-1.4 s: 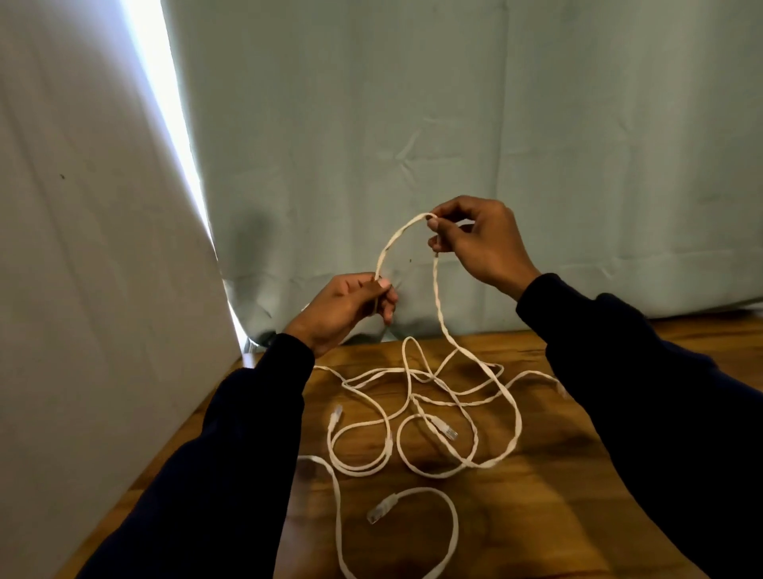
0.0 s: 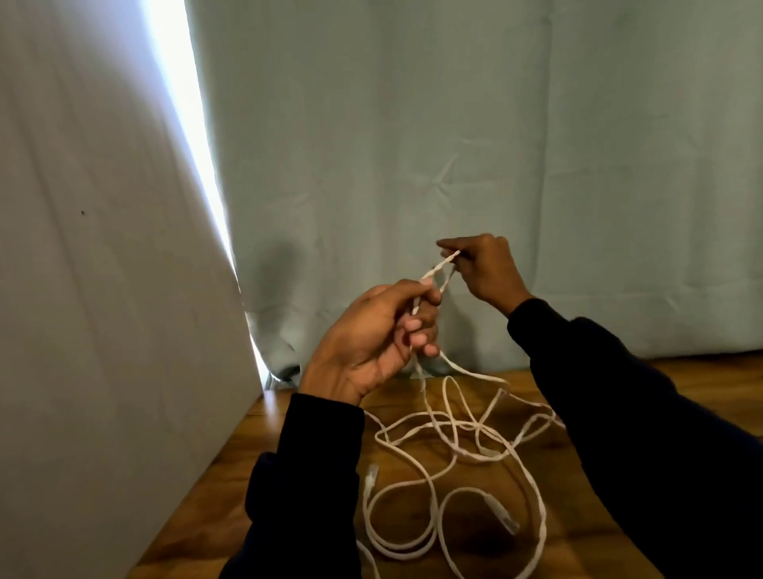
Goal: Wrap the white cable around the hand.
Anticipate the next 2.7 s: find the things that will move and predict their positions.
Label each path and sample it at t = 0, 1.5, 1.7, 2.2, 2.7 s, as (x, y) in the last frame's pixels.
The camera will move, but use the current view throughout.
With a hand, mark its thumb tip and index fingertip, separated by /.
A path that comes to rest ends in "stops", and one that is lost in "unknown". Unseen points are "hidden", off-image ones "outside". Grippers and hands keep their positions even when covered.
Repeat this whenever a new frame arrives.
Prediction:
white network cable: (439, 272) (406, 332) (406, 289) (412, 272) (416, 244)
left hand: (428, 288)/(440, 304) (400, 262)/(425, 279) (410, 268)/(428, 287) (409, 282)/(424, 300) (415, 272)/(431, 289)
right hand: (455, 256)/(441, 245) (408, 265)/(366, 215) (413, 242)/(389, 219) (424, 269)/(406, 193) (436, 233)/(409, 191)

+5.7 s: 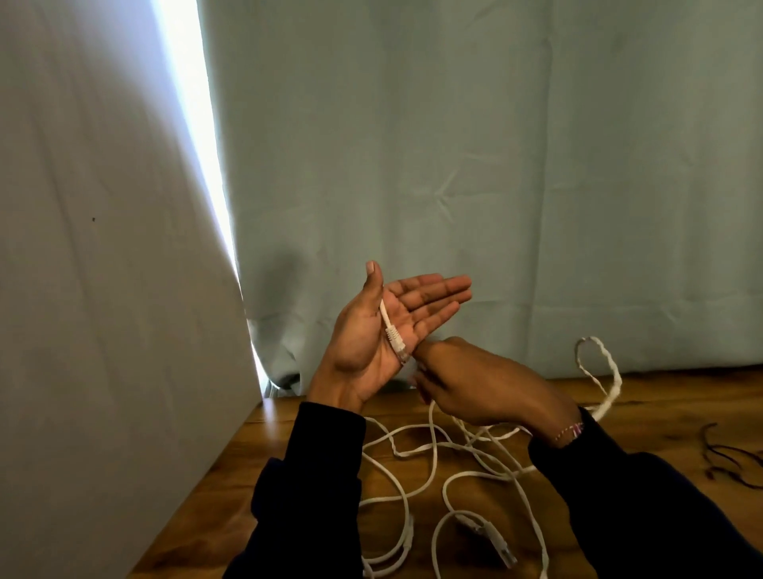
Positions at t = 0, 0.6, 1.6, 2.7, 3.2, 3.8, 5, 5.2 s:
white network cable: (399, 340) (422, 362) (417, 362) (423, 337) (432, 315) (411, 345) (436, 316) (433, 318)
left hand: (378, 261)/(444, 277) (427, 306)/(446, 289) (461, 316)/(472, 242) (418, 273)/(475, 328) (469, 329)/(498, 344) (440, 314)/(415, 238) (471, 325)/(498, 343) (478, 338)/(525, 322)
right hand: (404, 373)/(398, 366) (434, 357)/(423, 347) (429, 356)/(407, 318) (437, 335)/(439, 311) (465, 292)/(446, 268) (433, 384)/(419, 368) (473, 285)/(460, 260) (458, 300)/(434, 271)

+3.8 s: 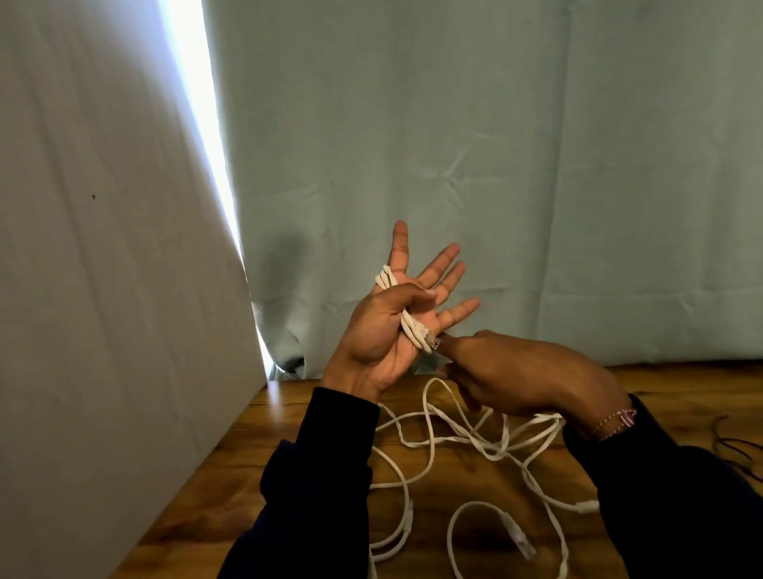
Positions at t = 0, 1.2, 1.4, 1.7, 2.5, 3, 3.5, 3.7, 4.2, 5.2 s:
white network cable: (414, 328) (439, 299) (436, 300) (415, 329) (417, 329) (445, 309) (418, 321) (418, 319) (410, 327) (421, 315)
left hand: (444, 298)/(420, 219) (475, 308)/(503, 328) (482, 321)/(532, 305) (455, 286)/(467, 228) (415, 255)/(442, 253) (481, 316)/(498, 350) (439, 258)/(483, 256) (427, 246)/(456, 242) (409, 257)/(424, 248) (463, 277)/(506, 264)
right hand: (435, 369)/(422, 353) (478, 268)/(466, 242) (463, 283)/(439, 253) (453, 342)/(432, 333) (433, 324)/(414, 288) (485, 254)/(453, 231) (442, 348)/(417, 331) (431, 361)/(437, 373) (435, 362)/(420, 353) (458, 313)/(440, 311)

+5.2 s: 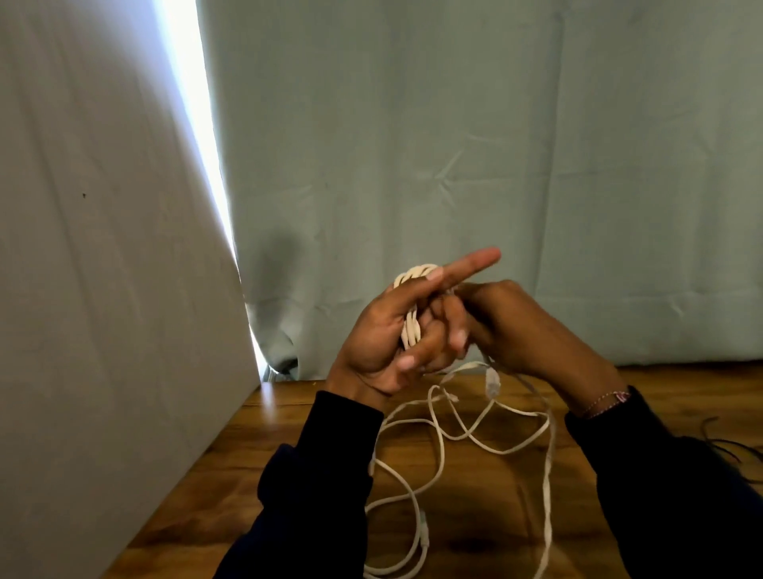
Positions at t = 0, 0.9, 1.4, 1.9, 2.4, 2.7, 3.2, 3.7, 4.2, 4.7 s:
white network cable: (412, 316) (407, 321) (413, 309) (416, 309) (435, 313) (447, 339) (453, 355) (482, 314) (472, 306) (446, 317)
left hand: (453, 278)/(497, 265) (404, 254)/(403, 241) (419, 261)/(434, 254) (431, 275)/(443, 316) (408, 257)/(477, 323) (428, 261)/(450, 353) (440, 249)/(465, 337) (503, 301)/(511, 304) (469, 287)/(492, 292) (435, 253)/(448, 301)
right hand: (449, 314)/(432, 313) (423, 361)/(429, 377) (412, 338)/(411, 324) (403, 340)/(408, 337) (431, 287)/(443, 280) (429, 303)/(411, 244) (449, 265)/(465, 303) (503, 230)/(518, 299) (508, 218)/(476, 242) (453, 256)/(440, 286)

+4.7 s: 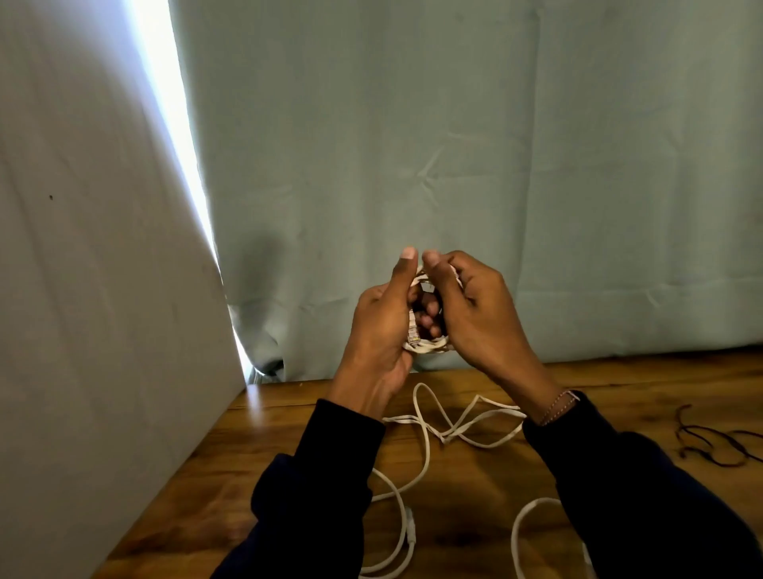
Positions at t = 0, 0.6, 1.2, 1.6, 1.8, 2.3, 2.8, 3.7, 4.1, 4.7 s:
white network cable: (427, 315) (450, 319) (435, 323) (441, 329) (433, 328) (426, 322) (419, 317) (420, 311) (429, 323) (421, 314)
left hand: (415, 251)/(429, 299) (428, 269)/(429, 307) (440, 264)/(435, 308) (426, 268)/(424, 315) (413, 274)/(424, 306) (393, 266)/(414, 297) (385, 262)/(412, 298) (387, 248)/(402, 298) (400, 254)/(428, 308) (421, 301)/(436, 296)
right hand: (432, 254)/(421, 284) (445, 267)/(436, 294) (476, 244)/(445, 293) (436, 242)/(425, 285) (413, 298)/(404, 299) (424, 309)/(423, 263) (420, 294)/(436, 288) (414, 295)/(441, 282) (412, 286)/(410, 282) (425, 271)/(422, 257)

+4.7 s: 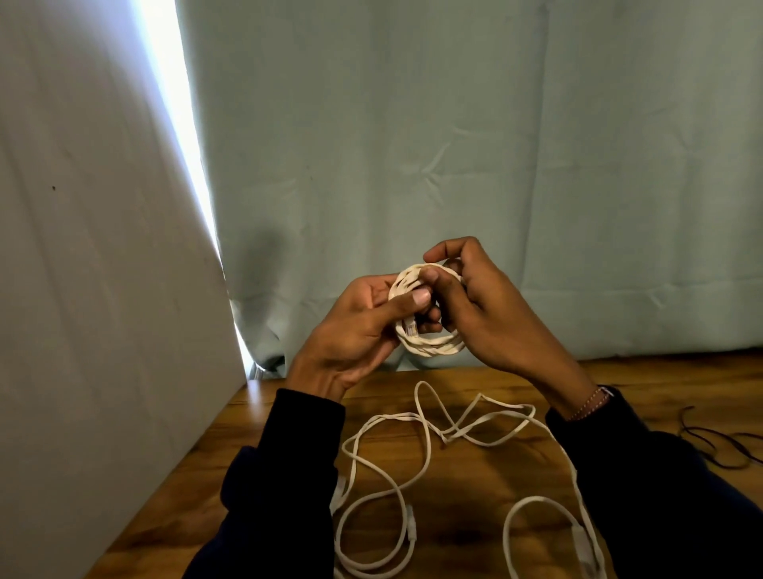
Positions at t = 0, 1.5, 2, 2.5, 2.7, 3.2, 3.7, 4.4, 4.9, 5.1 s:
white network cable: (426, 310) (417, 330) (429, 316) (431, 349) (432, 362) (426, 319) (415, 318) (425, 315) (475, 340) (534, 362)
left hand: (426, 297)/(441, 293) (413, 275)/(427, 314) (411, 265)/(429, 292) (451, 268)/(460, 319) (426, 263)/(448, 302) (417, 262)/(441, 309) (418, 262)/(423, 306) (409, 267)/(424, 293) (452, 293)/(459, 323) (506, 313)/(510, 347)
right hand: (430, 267)/(427, 253) (425, 278)/(400, 282) (435, 260)/(421, 280) (455, 267)/(429, 300) (440, 262)/(412, 295) (442, 257)/(418, 285) (430, 266)/(417, 269) (430, 277)/(410, 264) (486, 294)/(462, 284) (555, 314)/(530, 316)

